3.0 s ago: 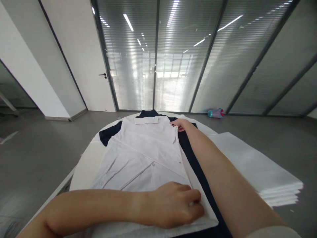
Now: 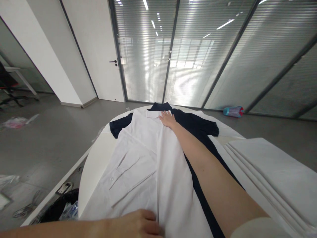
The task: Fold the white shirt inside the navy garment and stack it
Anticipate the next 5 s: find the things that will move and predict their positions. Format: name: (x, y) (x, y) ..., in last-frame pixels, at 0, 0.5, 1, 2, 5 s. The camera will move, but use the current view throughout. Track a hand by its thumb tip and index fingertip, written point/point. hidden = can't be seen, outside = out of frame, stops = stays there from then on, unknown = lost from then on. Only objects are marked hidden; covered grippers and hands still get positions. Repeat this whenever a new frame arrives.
white shirt: (148, 164) (150, 160) (150, 163) (151, 164) (156, 165)
right hand: (159, 116)/(161, 112) (158, 116)/(162, 112) (158, 118)/(161, 111) (81, 232)/outside unknown

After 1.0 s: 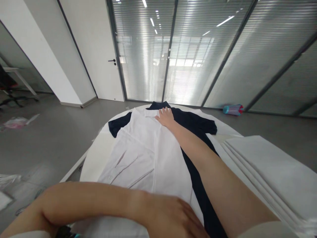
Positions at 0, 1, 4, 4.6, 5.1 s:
white shirt: (148, 161) (149, 162) (155, 163) (162, 160) (159, 160)
left hand: outside (133, 124)/(130, 123) (158, 112)/(157, 113) (159, 114)/(158, 110) (158, 110)/(157, 108)
right hand: (156, 116)/(159, 110) (80, 227)/(70, 234) unknown

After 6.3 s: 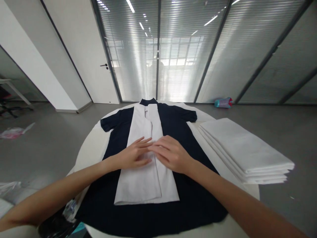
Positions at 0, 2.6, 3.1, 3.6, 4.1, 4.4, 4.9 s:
white shirt: (147, 152) (143, 135) (145, 129) stops
left hand: (150, 161)/(160, 148) (132, 158)/(139, 146) (137, 132)/(142, 135) (132, 137)/(130, 144) (134, 138)/(134, 140) (133, 135)/(129, 130) (138, 125)/(137, 122)
right hand: (154, 154)/(148, 152) (165, 143)/(167, 150) (161, 131)/(162, 135) (159, 132)/(160, 134) (161, 140)/(162, 129) (162, 136)/(162, 130) (161, 136)/(160, 129)

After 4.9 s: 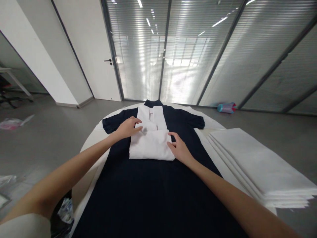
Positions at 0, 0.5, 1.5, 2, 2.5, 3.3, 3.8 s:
left hand: (144, 129)/(142, 126) (158, 132)/(160, 133) (162, 151)/(165, 137) (140, 142)/(139, 131) (132, 156)/(133, 141) (136, 152)/(136, 142) (133, 142)/(134, 135)
right hand: (168, 143)/(167, 135) (169, 143)/(167, 135) (156, 148)/(159, 134) (166, 144)/(166, 136) (170, 151)/(171, 144) (170, 151)/(170, 144) (169, 147)/(168, 139)

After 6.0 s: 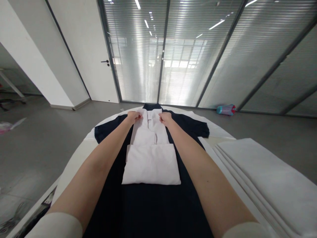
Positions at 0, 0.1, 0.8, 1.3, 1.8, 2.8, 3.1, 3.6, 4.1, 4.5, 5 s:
white shirt: (151, 149) (151, 149) (151, 152) (151, 153) (150, 157) (151, 160) (151, 158) stops
right hand: (158, 115)/(160, 113) (159, 113)/(160, 112) (164, 129)/(164, 131) (167, 138)/(171, 137) (174, 173)/(175, 162) (174, 176)/(173, 165) (173, 175)/(174, 167) (170, 156)/(171, 147) (168, 151)/(169, 149) (168, 150)/(169, 146) (154, 181)/(157, 157)

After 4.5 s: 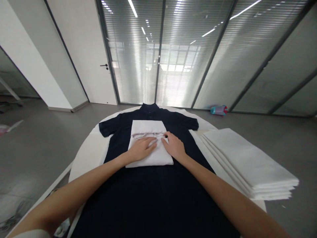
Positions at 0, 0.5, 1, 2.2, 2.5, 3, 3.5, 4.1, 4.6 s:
left hand: (155, 144)/(156, 139) (149, 142)/(155, 137) (155, 152)/(158, 142) (142, 125)/(143, 123) (133, 128)/(135, 124) (133, 129)/(134, 128) (140, 142)/(143, 132) (140, 142)/(144, 134) (138, 134)/(141, 128)
right hand: (163, 138)/(164, 136) (152, 160)/(154, 145) (156, 148)/(155, 142) (155, 124)/(155, 119) (160, 145)/(158, 134) (168, 141)/(162, 135) stops

